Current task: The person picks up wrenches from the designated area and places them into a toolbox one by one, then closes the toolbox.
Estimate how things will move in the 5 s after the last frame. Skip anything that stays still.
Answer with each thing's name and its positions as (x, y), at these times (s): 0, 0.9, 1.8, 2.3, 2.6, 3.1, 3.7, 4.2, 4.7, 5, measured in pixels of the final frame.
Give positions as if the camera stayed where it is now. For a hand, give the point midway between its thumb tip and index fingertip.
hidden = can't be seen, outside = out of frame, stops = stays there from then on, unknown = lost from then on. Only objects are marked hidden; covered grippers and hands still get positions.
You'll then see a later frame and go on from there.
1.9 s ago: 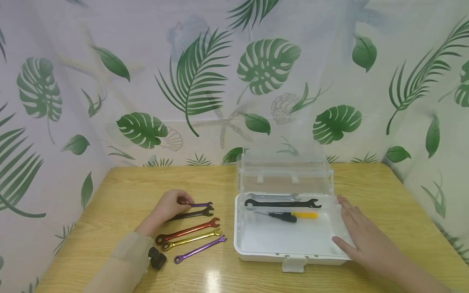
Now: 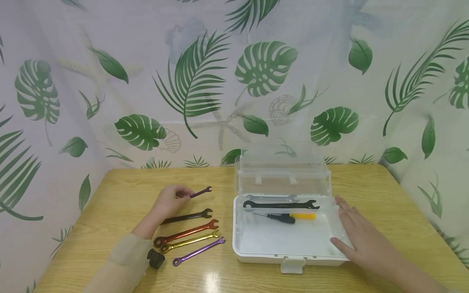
small purple wrench: (190, 196) (214, 193) (241, 190) (258, 188) (271, 191) (277, 197) stops
left hand: (202, 192) (225, 189) (248, 186) (264, 184) (275, 186) (280, 191) (280, 192) (281, 191) (275, 189) (272, 189)

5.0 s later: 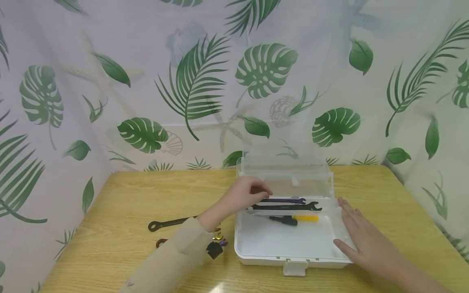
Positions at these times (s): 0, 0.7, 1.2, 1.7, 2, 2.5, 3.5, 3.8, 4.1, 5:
left hand: (273, 190) (257, 186) (237, 187) (222, 193) (213, 194) (200, 197) (200, 211) (201, 214) stops

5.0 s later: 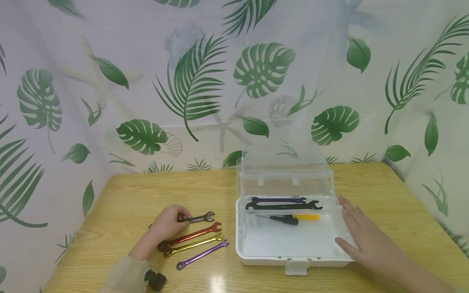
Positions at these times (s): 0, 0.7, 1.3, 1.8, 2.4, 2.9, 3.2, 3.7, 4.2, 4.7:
black wrench: (186, 221) (187, 221) (187, 217) (189, 209) (203, 198) (229, 191) (245, 192) (271, 192) (285, 193) (288, 195)
left hand: (201, 216) (202, 217) (201, 213) (203, 205) (217, 193) (239, 187) (254, 187) (277, 188) (290, 188) (290, 190)

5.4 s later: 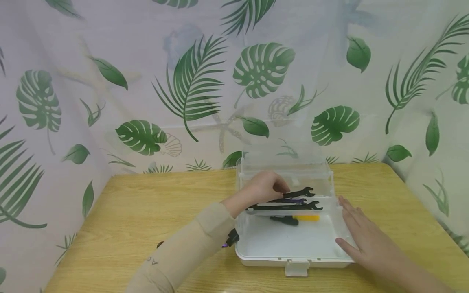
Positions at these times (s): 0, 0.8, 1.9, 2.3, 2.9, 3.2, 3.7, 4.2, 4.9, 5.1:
red wrench: (160, 244) (160, 244) (160, 244) (160, 244) (160, 244) (160, 244) (160, 244) (191, 235) stops
left hand: (288, 190) (277, 188) (237, 190) (224, 195) (212, 208) (207, 215) (204, 223) (203, 228) (204, 231) (204, 232)

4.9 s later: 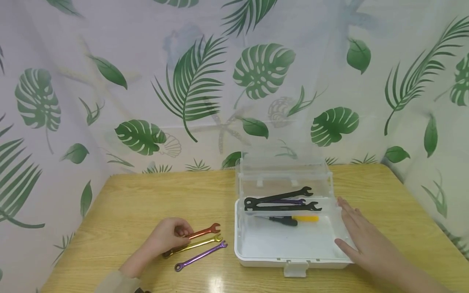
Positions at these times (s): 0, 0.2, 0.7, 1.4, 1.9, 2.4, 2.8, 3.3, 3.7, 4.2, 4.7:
red wrench: (191, 236) (191, 236) (190, 236) (189, 233) (192, 225) (195, 209) (203, 203) (218, 196) (231, 193) (250, 192) (268, 195)
left hand: (203, 231) (203, 232) (201, 230) (201, 227) (203, 219) (206, 204) (213, 198) (226, 193) (238, 189) (255, 188) (270, 189)

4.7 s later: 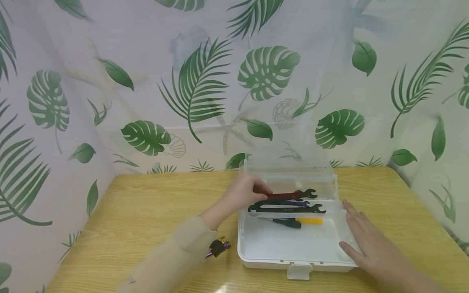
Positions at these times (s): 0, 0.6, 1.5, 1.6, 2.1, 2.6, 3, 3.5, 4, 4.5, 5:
red wrench: (272, 196) (283, 194) (282, 195) (282, 195) (283, 195) (284, 193) stops
left hand: (273, 191) (282, 187) (283, 189) (283, 190) (278, 191) (280, 188) (279, 188) (272, 187) (263, 187) (247, 190) (235, 200)

